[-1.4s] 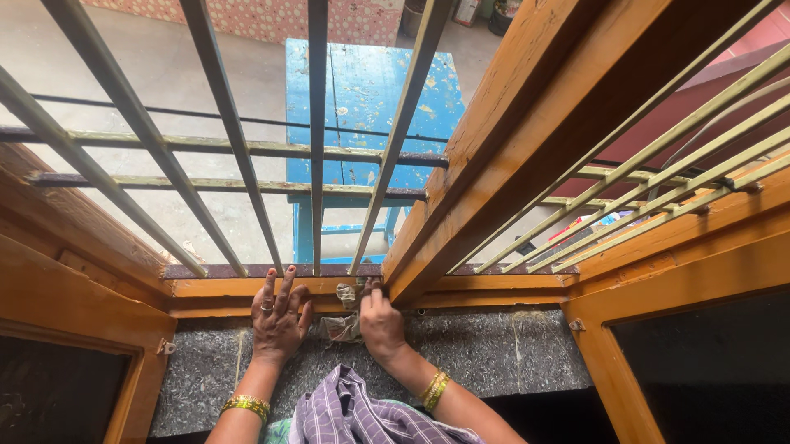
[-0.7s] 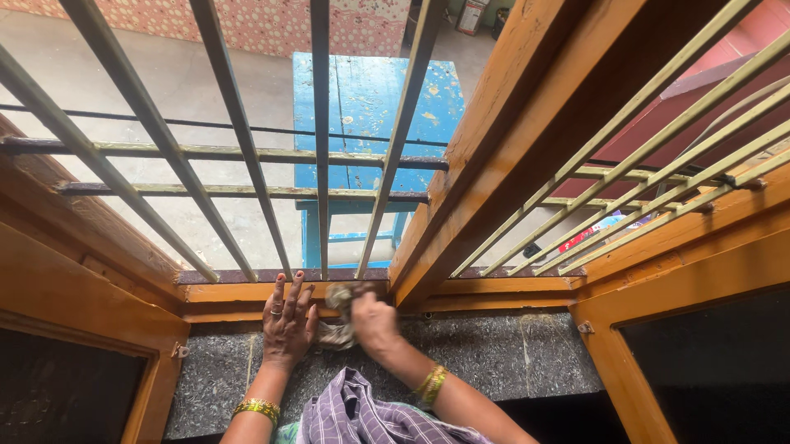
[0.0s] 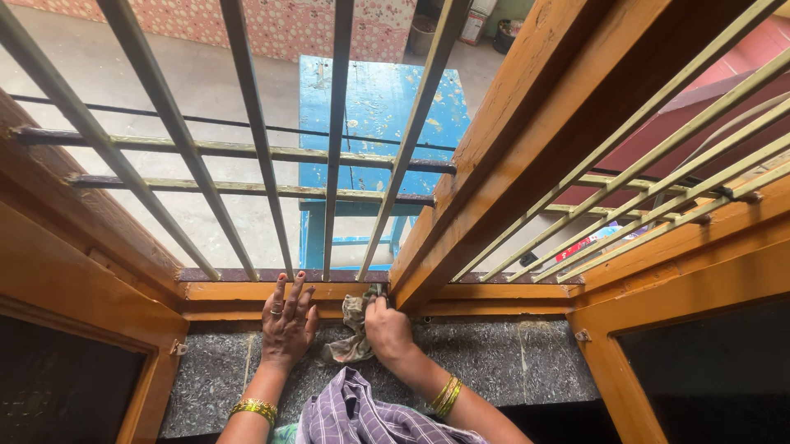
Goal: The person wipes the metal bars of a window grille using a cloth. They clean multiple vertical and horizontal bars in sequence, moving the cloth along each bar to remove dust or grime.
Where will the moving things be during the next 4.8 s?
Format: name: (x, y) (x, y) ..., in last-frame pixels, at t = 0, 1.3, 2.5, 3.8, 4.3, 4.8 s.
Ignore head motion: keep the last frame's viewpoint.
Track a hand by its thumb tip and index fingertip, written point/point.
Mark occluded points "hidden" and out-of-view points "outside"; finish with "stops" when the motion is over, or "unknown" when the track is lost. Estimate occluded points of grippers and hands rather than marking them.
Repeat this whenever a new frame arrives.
crumpled grey-green cloth: (353, 331) (348, 328) (345, 315) (307, 327) (242, 335) (248, 337)
left hand: (313, 309)/(309, 287) (313, 308)/(309, 289) (344, 328)/(336, 305) (318, 292)/(309, 283) (237, 287)/(223, 286) (233, 290)/(220, 283)
right hand: (375, 314)/(374, 303) (369, 307)/(367, 288) (353, 316)/(357, 287) (345, 285)/(364, 240) (343, 324)/(345, 272) (346, 322)/(346, 272)

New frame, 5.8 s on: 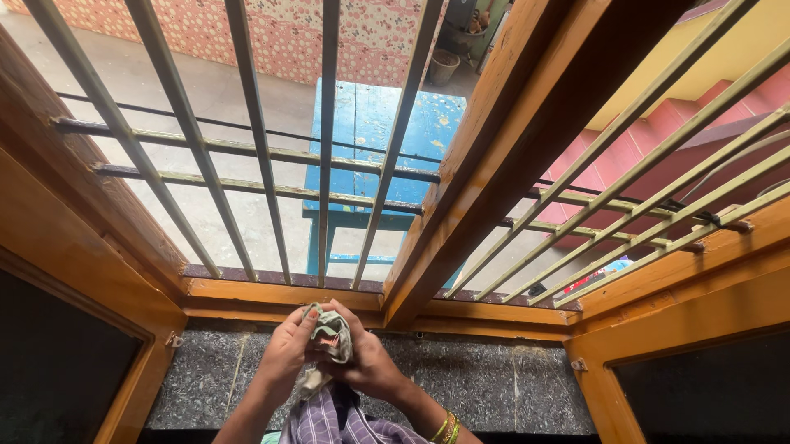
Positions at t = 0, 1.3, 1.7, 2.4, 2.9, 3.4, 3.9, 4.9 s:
crumpled grey-green cloth: (327, 339) (355, 328) (370, 302) (364, 234) (347, 284) (368, 230) (350, 285) (312, 304)
left hand: (309, 313)/(330, 312) (327, 331)/(338, 288) (349, 355)/(365, 291) (367, 314)/(342, 250) (359, 305)/(337, 282) (373, 282)/(355, 240) (356, 306)/(340, 285) (312, 327)/(320, 309)
right hand: (321, 371)/(327, 305) (404, 328)/(367, 315) (376, 348)/(364, 328) (352, 257)/(356, 232) (334, 301)/(344, 278) (352, 252)/(355, 234) (345, 296)/(345, 273) (333, 356)/(317, 338)

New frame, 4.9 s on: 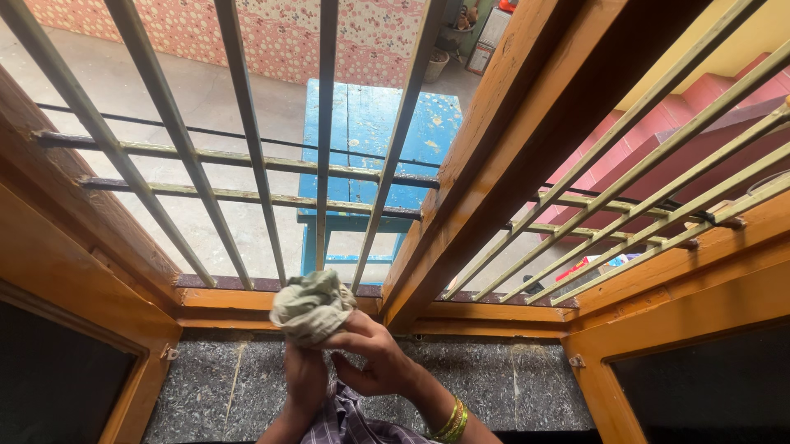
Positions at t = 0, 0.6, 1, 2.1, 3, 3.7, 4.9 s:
crumpled grey-green cloth: (312, 308) (324, 260) (331, 236) (328, 278) (322, 264) (230, 276) (264, 203)
left hand: (312, 331)/(319, 313) (320, 266)/(321, 253) (327, 233)/(335, 228) (328, 276)/(332, 271) (325, 257)/(338, 258) (251, 282)/(237, 277) (268, 213)/(257, 196)
right hand: (336, 361)/(319, 344) (485, 259)/(506, 244) (493, 221)/(499, 190) (480, 224)/(488, 190) (475, 227)/(509, 174) (478, 228)/(504, 180) (491, 243)/(506, 201)

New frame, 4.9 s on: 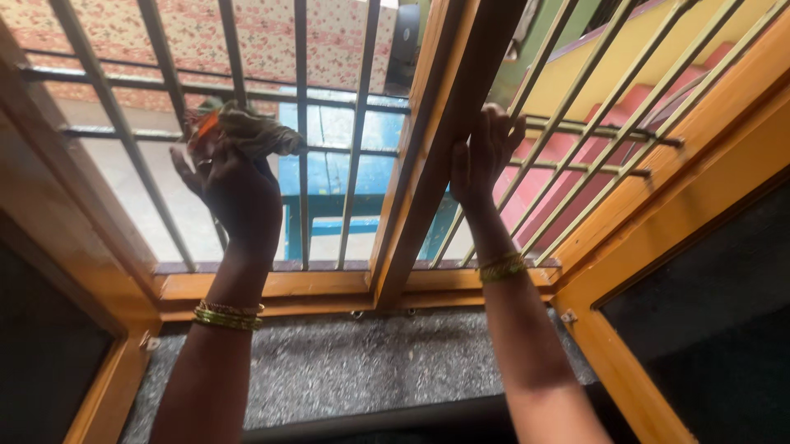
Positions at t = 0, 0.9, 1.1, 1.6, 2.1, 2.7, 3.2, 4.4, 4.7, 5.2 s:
crumpled grey-green cloth: (247, 132) (317, 65) (312, 84) (411, 58) (396, 71) (415, 106) (416, 117) (395, 111) (390, 119) (359, 138)
left hand: (252, 140)/(240, 128) (304, 84)/(287, 70) (301, 94)/(283, 73) (381, 56)/(368, 40) (364, 90)/(359, 42) (423, 137)/(403, 85) (418, 136)/(404, 99) (383, 117)/(367, 91) (376, 128)/(365, 100) (352, 150)/(318, 126)
right hand: (460, 139)/(467, 107) (464, 143)/(463, 112) (466, 145)/(465, 113) (470, 150)/(469, 114) stops

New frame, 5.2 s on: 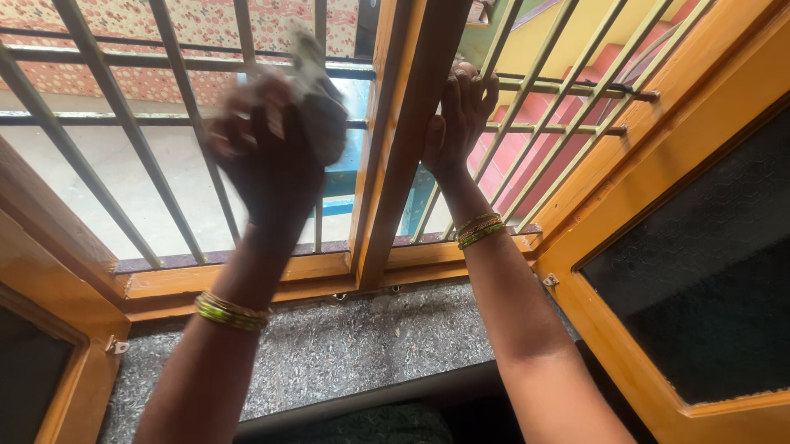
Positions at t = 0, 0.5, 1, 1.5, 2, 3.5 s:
crumpled grey-green cloth: (316, 101) (275, 27) (263, 45) (195, 35) (212, 59) hidden
left hand: (310, 116)/(268, 88) (253, 2)/outside (271, 61)/(223, 19) (161, 38)/(105, 9) outside unknown

